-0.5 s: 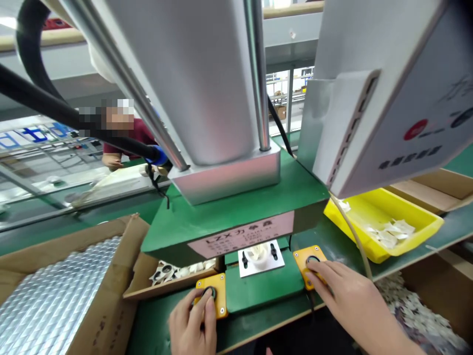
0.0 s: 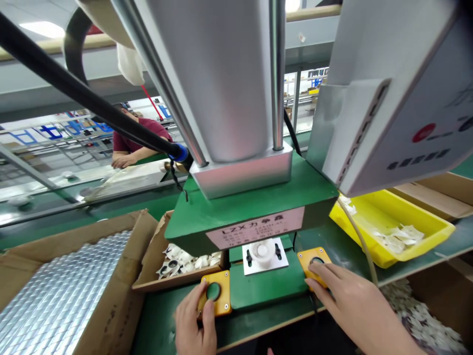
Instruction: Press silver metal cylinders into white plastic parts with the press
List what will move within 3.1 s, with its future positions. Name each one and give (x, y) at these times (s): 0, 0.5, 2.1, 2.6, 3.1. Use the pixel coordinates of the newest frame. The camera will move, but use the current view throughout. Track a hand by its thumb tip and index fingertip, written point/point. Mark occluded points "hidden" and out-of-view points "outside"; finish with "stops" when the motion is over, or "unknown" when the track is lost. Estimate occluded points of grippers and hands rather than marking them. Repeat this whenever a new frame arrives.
white plastic part: hidden hidden hidden (359, 194) (263, 250)
right hand: (313, 282)/(307, 267) (252, 241)/(252, 242) (340, 199)/(339, 195) (358, 196)/(363, 200) (275, 248)/(260, 242)

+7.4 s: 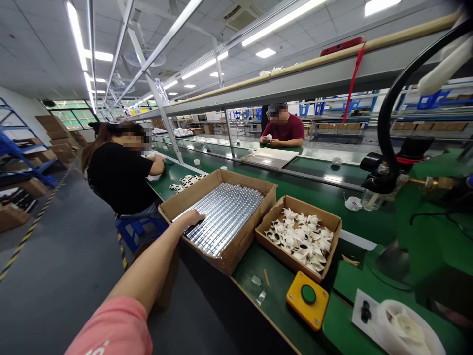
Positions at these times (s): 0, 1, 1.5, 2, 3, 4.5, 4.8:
handful of silver metal cylinders: hidden (201, 201) outside outside (299, 288) hidden (407, 320)
left hand: (204, 217)/(201, 216) (197, 189)/(213, 190) (374, 341)/outside outside (311, 296)/(305, 281) unknown

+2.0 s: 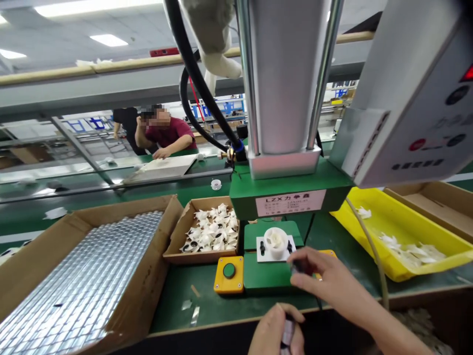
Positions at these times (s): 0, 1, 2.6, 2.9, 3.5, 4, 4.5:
handful of silver metal cylinders: (287, 333) (220, 281) hidden (266, 244) (264, 260) (244, 282) hidden
white plastic part: hidden hidden hidden hidden (384, 238) (282, 238) (276, 237)
left hand: (273, 297)/(298, 320) (230, 278)/(225, 270) unknown
right hand: (290, 277)/(286, 266) (334, 276)/(330, 262) (373, 224)/(360, 215) (389, 229)/(387, 228) (388, 232)/(384, 233) (290, 241)/(284, 239) (283, 252)/(272, 247)

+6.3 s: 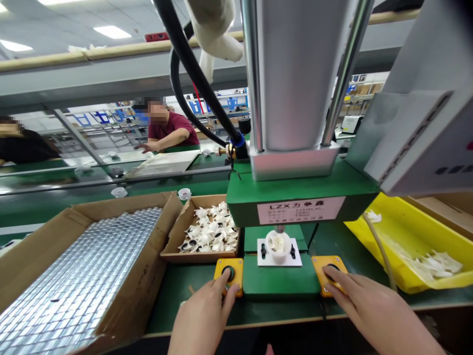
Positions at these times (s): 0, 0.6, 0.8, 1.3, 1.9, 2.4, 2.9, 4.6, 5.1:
handful of silver metal cylinders: hidden hidden hidden hidden (248, 258) (283, 243) (236, 259) hidden hidden
white plastic part: (278, 242) (285, 229) (281, 230) (224, 219) hidden hidden hidden hidden hidden
left hand: (230, 284)/(229, 272) (254, 248)/(260, 248) (256, 251)/(262, 251) (259, 254)/(266, 262) (259, 253)/(255, 250) (285, 217)/(282, 227) (240, 238)/(242, 237) (251, 264)/(256, 265) (223, 298)/(228, 280)
right hand: (338, 291)/(325, 278) (295, 251)/(294, 228) (270, 234)/(271, 242) (218, 221)/(217, 206) (318, 263)/(309, 258) (395, 221)/(387, 211) unknown

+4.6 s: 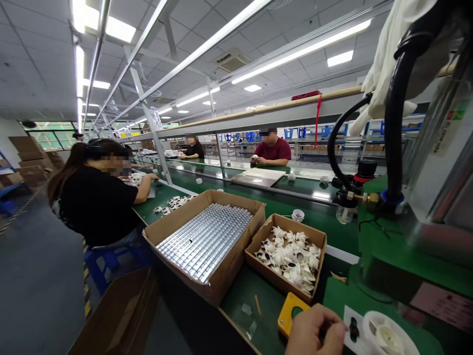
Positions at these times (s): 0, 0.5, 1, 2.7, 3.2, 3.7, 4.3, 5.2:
left hand: (338, 323)/(342, 330) (292, 330)/(300, 316) (299, 324)/(304, 315) unknown

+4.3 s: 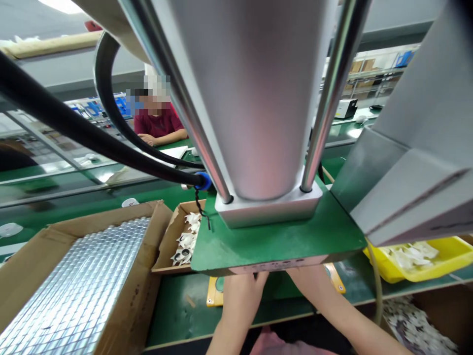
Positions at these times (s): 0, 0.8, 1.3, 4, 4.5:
left hand: (266, 264)/(264, 273) (226, 288)/(228, 284) (221, 300)/(224, 284) unknown
right hand: (286, 258)/(273, 252) (324, 283)/(319, 268) (327, 296)/(319, 277) unknown

